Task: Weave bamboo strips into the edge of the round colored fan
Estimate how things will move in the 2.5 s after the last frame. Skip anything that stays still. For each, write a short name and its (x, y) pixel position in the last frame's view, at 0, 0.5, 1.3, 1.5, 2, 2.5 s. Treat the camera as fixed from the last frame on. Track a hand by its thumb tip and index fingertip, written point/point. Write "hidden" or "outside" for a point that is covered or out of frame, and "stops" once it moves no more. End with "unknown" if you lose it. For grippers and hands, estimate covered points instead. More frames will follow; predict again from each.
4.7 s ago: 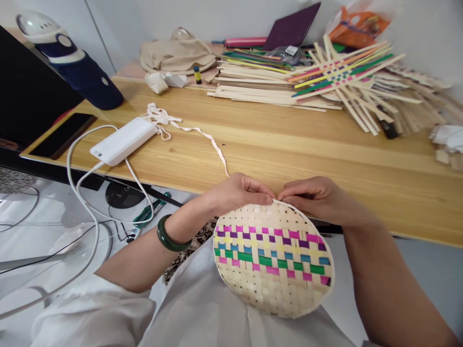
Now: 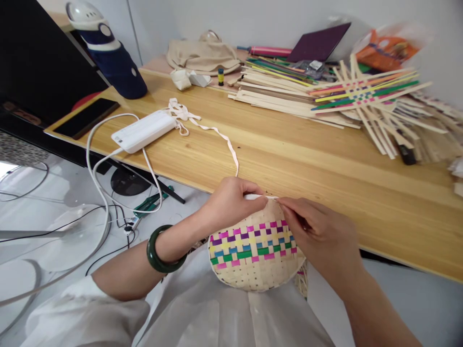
round woven bamboo fan with colored stripes: (257, 243) (257, 243) (255, 246) (257, 246) (272, 252) (285, 257)
left hand: (262, 199)/(268, 207) (261, 199)/(267, 206) (270, 200)/(273, 208) (271, 200)/(275, 209) (287, 205)/(288, 215) (299, 215)/(292, 226)
right hand: (286, 209)/(280, 204) (285, 207)/(277, 203) (285, 206)/(286, 214) (293, 210)/(289, 218) (315, 192)/(308, 201) (306, 208)/(302, 211)

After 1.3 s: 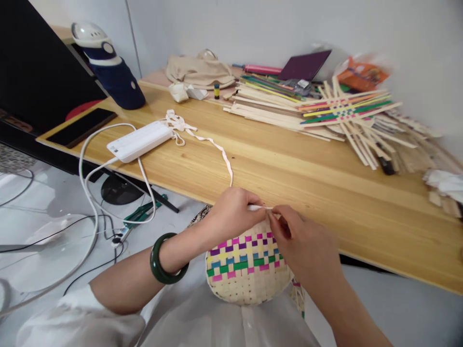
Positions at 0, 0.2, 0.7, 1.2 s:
round woven bamboo fan with colored stripes: (249, 255) (250, 256) (265, 261) (277, 267)
left hand: (262, 209)/(266, 217) (263, 209)/(268, 218) (278, 215)/(280, 224) (290, 224)/(283, 235)
right hand: (277, 215)/(278, 223) (284, 219)/(281, 227) (304, 202)/(299, 210) (296, 217)/(293, 220)

